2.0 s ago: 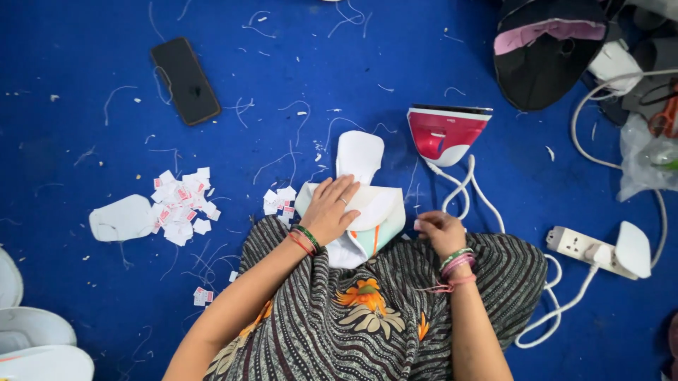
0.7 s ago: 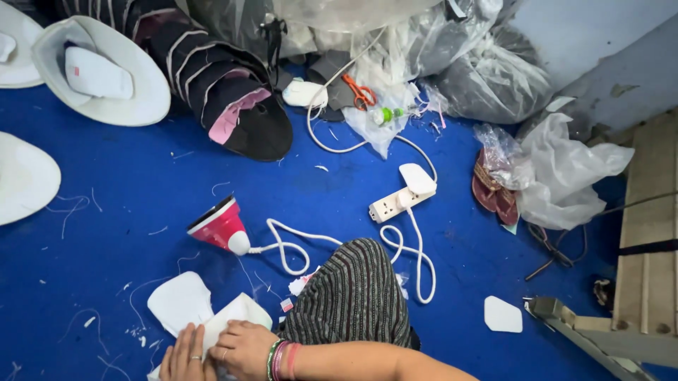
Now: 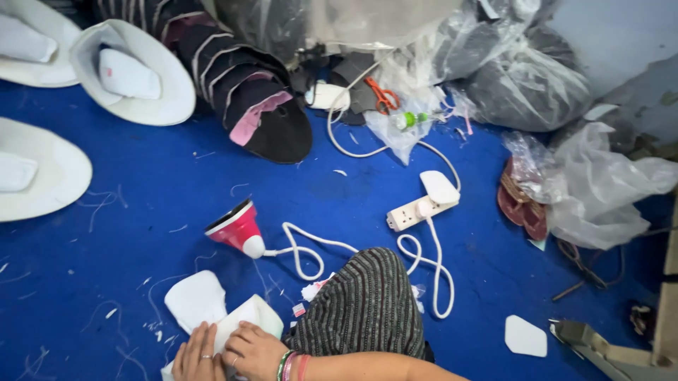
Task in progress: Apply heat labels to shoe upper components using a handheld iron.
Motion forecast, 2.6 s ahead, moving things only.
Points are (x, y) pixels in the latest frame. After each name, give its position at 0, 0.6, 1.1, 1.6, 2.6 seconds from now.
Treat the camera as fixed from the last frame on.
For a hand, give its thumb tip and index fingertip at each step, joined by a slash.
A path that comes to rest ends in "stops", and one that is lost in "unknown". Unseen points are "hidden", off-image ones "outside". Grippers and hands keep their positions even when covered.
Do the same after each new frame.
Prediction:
mint and white shoe upper: (225, 328) (207, 347) (203, 329) (206, 337) (230, 323)
small white heat label: hidden hidden hidden outside (195, 271)
left hand: (215, 353)/(211, 328) outside outside outside (196, 273)/(196, 265)
right hand: (239, 373)/(224, 357) (234, 380)/(220, 369) (233, 346)/(221, 336) (238, 353)/(218, 345) (240, 329)/(208, 272)

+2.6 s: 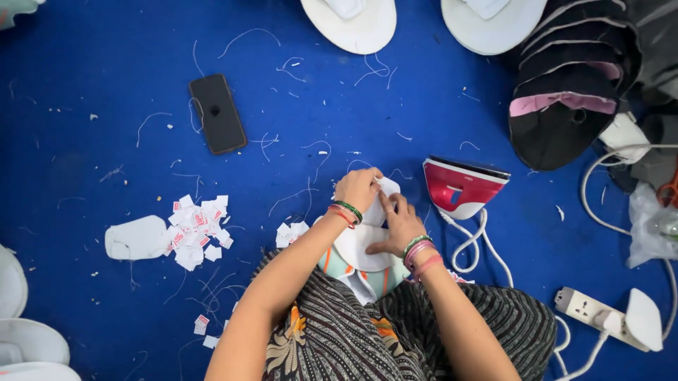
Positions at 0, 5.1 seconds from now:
left hand: (376, 183)/(380, 176) (25, 347)/(7, 368)

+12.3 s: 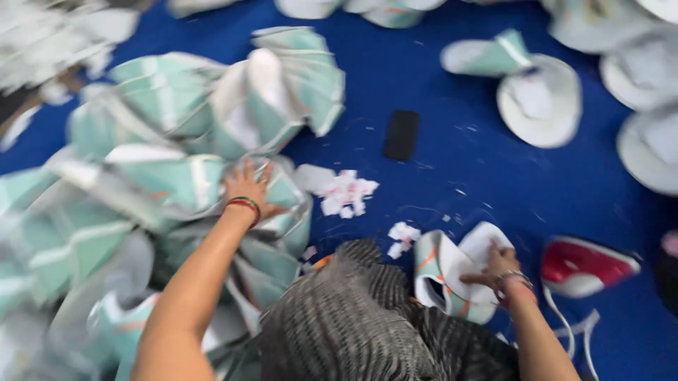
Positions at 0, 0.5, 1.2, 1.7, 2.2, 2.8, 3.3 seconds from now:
red and white handheld iron: (585, 266) (585, 266) (585, 266) (585, 266) (608, 255) (555, 247) (544, 255)
mint and white shoe upper: (461, 273) (479, 290) (474, 292) (472, 292) (470, 297) (476, 274) (480, 278)
left hand: (281, 212)/(267, 162) (460, 256)/(475, 250) (481, 265)/(506, 251) (480, 264)/(509, 252) (477, 267)/(506, 255) (489, 316)/(500, 281) (481, 307)/(493, 279)
right hand: (461, 282)/(496, 238) (479, 300)/(517, 255) (477, 298)/(516, 253) (483, 294)/(522, 270) (588, 277)/(608, 284) (524, 237)/(554, 244) (519, 245)/(545, 249)

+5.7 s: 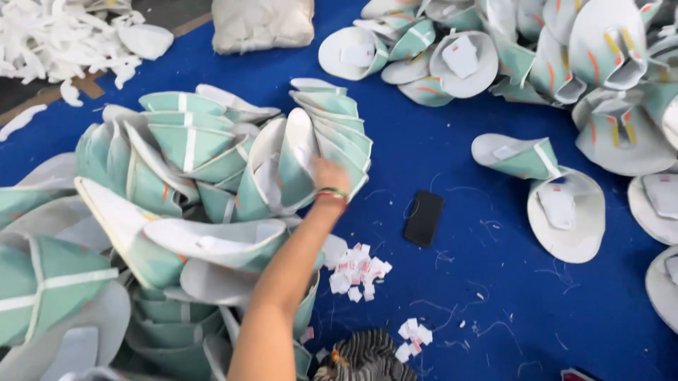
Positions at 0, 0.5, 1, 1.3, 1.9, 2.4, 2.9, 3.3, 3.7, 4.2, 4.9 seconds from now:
mint and white shoe upper: (299, 161) (335, 106) (538, 337) (534, 349) outside outside outside outside outside outside outside
small white heat label: hidden hidden hidden hidden hidden hidden hidden hidden (410, 305) (505, 357) (493, 366)
left hand: (348, 177)/(337, 161) (351, 143)/(346, 140) (511, 288)/(516, 292) (533, 342)/(540, 311) outside outside (308, 336)/(308, 340) (320, 321)/(322, 313) (409, 313)/(413, 307) (498, 355)/(507, 354) (492, 364)/(496, 364)

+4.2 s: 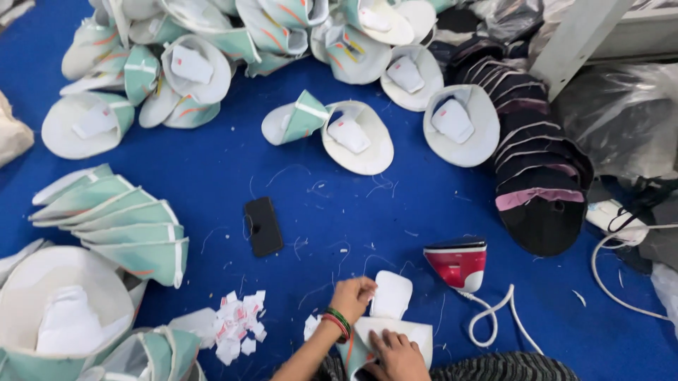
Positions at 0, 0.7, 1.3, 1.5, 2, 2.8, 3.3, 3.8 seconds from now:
red and white handheld iron: (458, 264) (458, 264) (458, 264) (458, 264) (458, 264) (419, 276) (407, 283) (402, 269)
mint and white shoe upper: (389, 333) (376, 348) (383, 352) (385, 348) (387, 349) (379, 342) (381, 349) (382, 350)
left hand: (369, 292)/(374, 286) (378, 295)/(380, 293) (389, 289)/(394, 280) (380, 308)/(391, 291) (374, 316)/(392, 291) (410, 374)/(396, 327) stops
right hand: (374, 363)/(371, 329) (383, 353)/(399, 308) (386, 358)/(397, 294) (385, 356)/(396, 292) (447, 300)/(471, 297) (389, 279)/(409, 271) (381, 292)/(401, 283) (376, 278)/(396, 267)

